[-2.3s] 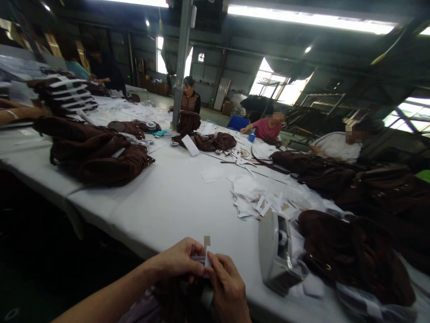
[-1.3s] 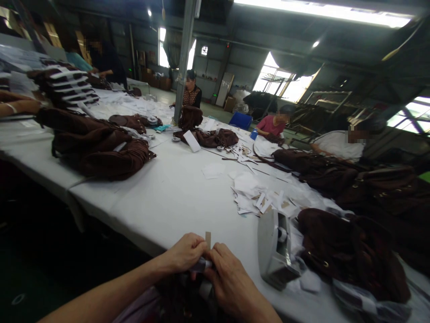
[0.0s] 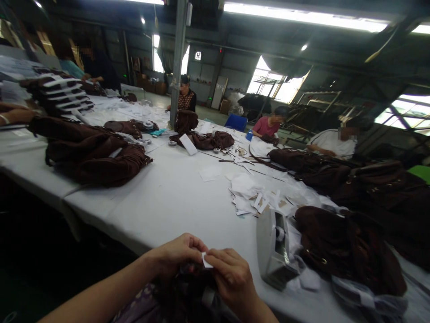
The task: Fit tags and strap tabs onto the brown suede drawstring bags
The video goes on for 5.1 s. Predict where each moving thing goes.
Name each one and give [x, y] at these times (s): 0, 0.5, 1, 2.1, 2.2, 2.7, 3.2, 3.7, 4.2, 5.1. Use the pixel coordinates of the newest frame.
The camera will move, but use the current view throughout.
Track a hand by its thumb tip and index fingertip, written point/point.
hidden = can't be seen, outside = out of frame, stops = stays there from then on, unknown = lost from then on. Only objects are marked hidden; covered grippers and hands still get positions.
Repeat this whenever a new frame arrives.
brown suede drawstring bag with wrapped straps: [188, 294] [191, 289] [191, 286] [201, 291] [199, 289] [203, 291] [213, 295] [213, 292] [216, 292] [198, 301]
white paper tag: [207, 260] [204, 247] [203, 249] [204, 247] [204, 248] [208, 255] [198, 253] [196, 252] [199, 253] [205, 254]
piece of clear tape: hidden hidden hidden hidden hidden hidden hidden [291, 267] [292, 289] [221, 281]
left hand: [204, 259]/[208, 255] [205, 241]/[204, 242] [205, 244]/[203, 244] [206, 243]/[204, 244] [207, 246]/[205, 245] [208, 255]/[206, 249] [200, 252]/[196, 247] [197, 251]/[194, 247] [200, 250]/[197, 248] [205, 252]/[203, 252]
right hand: [214, 263]/[202, 259] [217, 261]/[213, 255] [204, 254]/[201, 261] [226, 280]/[222, 273] [217, 267]/[213, 260] [210, 258]/[203, 256] [307, 263]/[295, 265] [296, 271]/[293, 273] [292, 288]/[285, 292] [225, 282]/[221, 293]

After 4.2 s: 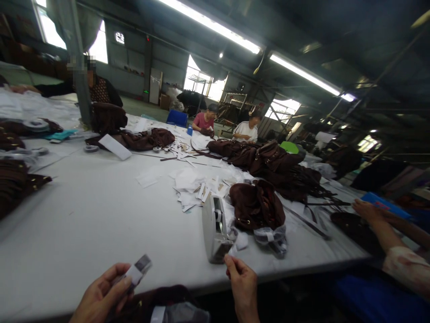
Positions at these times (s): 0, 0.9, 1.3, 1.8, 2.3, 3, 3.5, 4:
brown suede drawstring bag with wrapped straps: [158, 307] outside outside outside outside outside outside outside
white paper tag: [134, 275] [140, 273] [140, 278] [140, 278] [139, 277] [133, 276] [146, 279] [148, 278]
piece of clear tape: [227, 255] [159, 295] [143, 285] [142, 281] [141, 280] hidden hidden hidden
left hand: [133, 272]/[133, 269] [139, 272]/[138, 272] [139, 278]/[138, 277] [140, 278]/[138, 279] [136, 271]/[138, 277] [136, 273]/[134, 272] [146, 277]/[147, 278] [142, 275]/[143, 264]
right hand: [227, 254]/[224, 260] [162, 294]/[161, 306] [145, 286]/[145, 298] [141, 280]/[146, 298] [139, 285]/[137, 300] [146, 286]/[152, 262] [148, 289]/[163, 251] [136, 303]/[161, 246]

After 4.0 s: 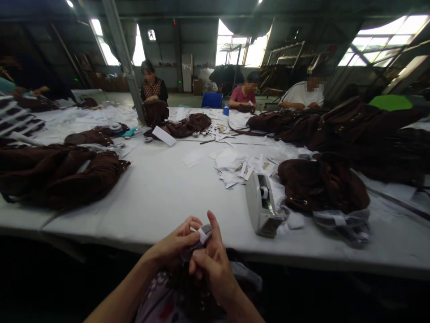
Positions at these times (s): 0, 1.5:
brown suede drawstring bag with wrapped straps: [195, 289] [205, 289]
left hand: [198, 232]/[198, 226] [193, 286]/[197, 283]
right hand: [196, 249]/[210, 215] [235, 309]/[237, 263]

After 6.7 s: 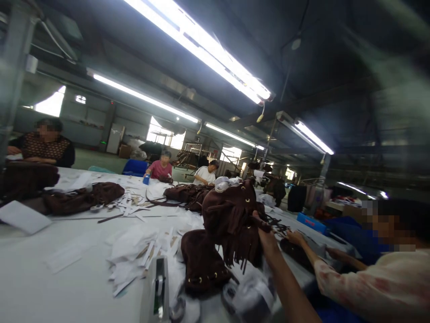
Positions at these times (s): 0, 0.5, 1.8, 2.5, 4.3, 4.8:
brown suede fringed drawstring bag: [232, 220] outside outside outside outside outside
right hand: [253, 212]/[247, 220] [192, 281]/[190, 294] outside outside [98, 275]/[95, 277] [52, 308]/outside

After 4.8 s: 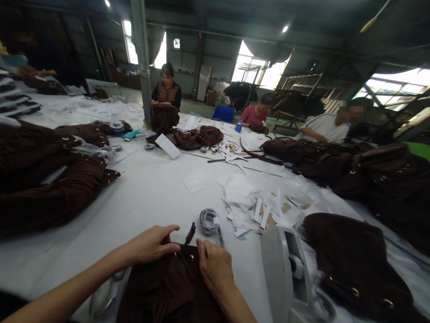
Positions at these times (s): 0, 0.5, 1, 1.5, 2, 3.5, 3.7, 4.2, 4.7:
brown suede fringed drawstring bag: [171, 289] [183, 276] [178, 277] [178, 270] [180, 272] [178, 269] [177, 266] [173, 272] [169, 285]
left hand: [177, 245]/[176, 239] [141, 224]/[147, 226] [114, 292]/[125, 265] [148, 198]/[146, 200] [168, 211]/[170, 212] [150, 271]/[141, 272] [151, 270]/[138, 271] [161, 245]/[151, 248] [164, 291]/[183, 269]
right hand: [202, 240]/[202, 254] [214, 245]/[216, 258] [211, 243]/[214, 254] [212, 245]/[214, 253] [213, 244]/[215, 258] [212, 251]/[209, 265] [217, 250]/[211, 262] [211, 242]/[209, 250] [178, 246]/[179, 232]

